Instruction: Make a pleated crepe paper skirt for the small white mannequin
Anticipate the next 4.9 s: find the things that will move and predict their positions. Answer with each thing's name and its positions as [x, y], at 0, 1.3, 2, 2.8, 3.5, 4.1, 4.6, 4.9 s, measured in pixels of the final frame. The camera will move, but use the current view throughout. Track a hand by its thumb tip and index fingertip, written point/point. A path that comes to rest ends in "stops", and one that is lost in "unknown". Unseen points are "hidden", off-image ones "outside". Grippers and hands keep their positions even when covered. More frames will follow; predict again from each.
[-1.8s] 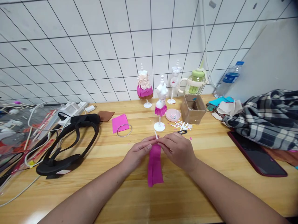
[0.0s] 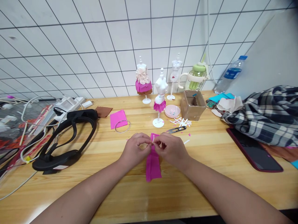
black-handled thread snips: [177, 129] [177, 129] [177, 129] [177, 129] [183, 120] [171, 126] [159, 141] [159, 144]
thin strip of double-sided tape: [153, 141] [146, 136] [151, 139] [156, 151] [149, 124] [149, 129] [148, 133] [149, 133]
white tape backing strip: [154, 138] [176, 121] hidden hidden hidden hidden hidden hidden
left hand: [151, 144]/[153, 146] [140, 137]/[140, 138] [145, 141]/[147, 142] [147, 150]/[150, 153] [145, 138]/[146, 129] [153, 146]/[155, 133] [143, 136]/[145, 136] [143, 136]/[145, 136]
right hand: [157, 144]/[156, 147] [180, 127]/[171, 118] [152, 141]/[150, 141] [163, 147]/[163, 152] [182, 121]/[180, 121] [169, 125]/[165, 128] [157, 135]/[153, 141] [155, 137]/[154, 144]

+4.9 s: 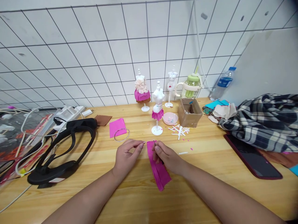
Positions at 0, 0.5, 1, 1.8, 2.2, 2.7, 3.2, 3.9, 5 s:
black-handled thread snips: [157, 153] [158, 165] [160, 157] [158, 159] [158, 160] [158, 161] [158, 160] [159, 158] hidden
left hand: [142, 145]/[144, 144] [151, 152]/[141, 130] unknown
right hand: [154, 145]/[154, 152] [151, 151]/[150, 164] [154, 147]/[153, 156] [153, 151]/[155, 157] [152, 149]/[154, 155] [152, 149]/[154, 156] [152, 149]/[154, 155] [153, 148]/[155, 154] [169, 142]/[168, 144]

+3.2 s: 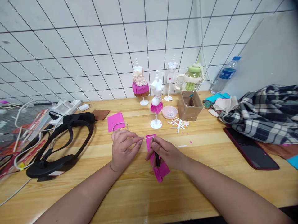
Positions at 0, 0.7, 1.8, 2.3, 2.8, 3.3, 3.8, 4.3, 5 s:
black-handled thread snips: [156, 154] [157, 151] hidden hidden [178, 144] stops
left hand: [141, 140]/[142, 140] [141, 140]/[144, 139] [149, 139]/[146, 121] [151, 133]/[153, 123] [154, 137]/[153, 123] [154, 136]/[151, 120] [155, 136]/[151, 121] [155, 135]/[152, 122] [157, 136]/[155, 124]
right hand: [150, 142]/[152, 149] [152, 141]/[154, 147] [168, 136]/[167, 138] [160, 135]/[157, 135] [171, 132]/[167, 131] [170, 136]/[168, 138] [169, 134]/[168, 134] [163, 138]/[161, 138] [161, 138]/[161, 139]

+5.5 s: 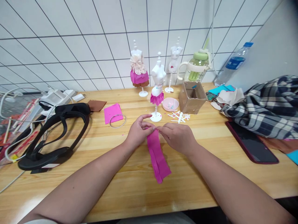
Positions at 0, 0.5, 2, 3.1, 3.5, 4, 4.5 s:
long magenta crepe paper strip: [157, 156] [158, 156] [160, 157] [160, 156] [155, 123] [155, 133] [153, 134]
left hand: [157, 128]/[152, 117] [158, 130]/[154, 118] [160, 132]/[157, 123] [157, 130]/[154, 119] [121, 111]/[101, 98] [150, 148]/[153, 128] [149, 147]/[153, 129]
right hand: [162, 131]/[158, 130] [158, 131]/[158, 129] [163, 130]/[161, 132] [164, 130]/[164, 131] [159, 133]/[157, 135] [158, 142]/[157, 144] [159, 146]/[157, 145]

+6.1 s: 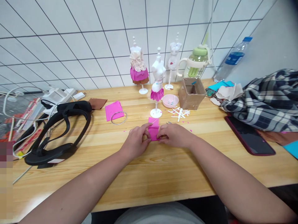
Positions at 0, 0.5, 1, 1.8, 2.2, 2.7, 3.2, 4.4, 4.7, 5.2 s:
long magenta crepe paper strip: [153, 129] [153, 128] [166, 164] [159, 160] [160, 159] [159, 157] [159, 156] [159, 157] stops
left hand: [148, 139]/[152, 125] [151, 138]/[150, 124] [146, 130]/[143, 118] [149, 136]/[151, 125] [148, 136]/[151, 124] [147, 137]/[152, 127] [146, 136]/[151, 125] [146, 136]/[151, 126] [146, 137]/[152, 130] [144, 139]/[150, 130]
right hand: [161, 140]/[157, 140] [162, 137]/[159, 138] [163, 143]/[161, 143] [157, 135]/[154, 133] [159, 134]/[156, 136] [158, 135]/[154, 134] [159, 135]/[154, 132] [158, 134]/[155, 134] [158, 134]/[155, 136] [161, 136]/[156, 138]

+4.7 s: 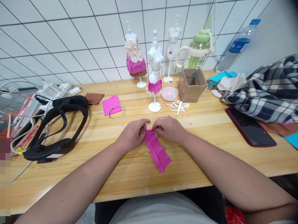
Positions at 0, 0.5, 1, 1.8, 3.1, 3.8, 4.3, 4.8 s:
black-handled thread snips: [175, 122] [175, 122] [175, 122] [175, 122] [175, 122] [175, 122] [169, 122] [155, 118]
left hand: [144, 131]/[150, 124] [142, 133]/[148, 124] [145, 130]/[146, 117] [145, 133]/[149, 122] [147, 130]/[144, 115] stops
right hand: [157, 128]/[153, 130] [160, 130]/[154, 132] [156, 131]/[155, 132] [153, 133]/[152, 130] [153, 132]/[149, 124] [152, 132]/[151, 125] [168, 124]/[172, 122] [155, 117]/[154, 122]

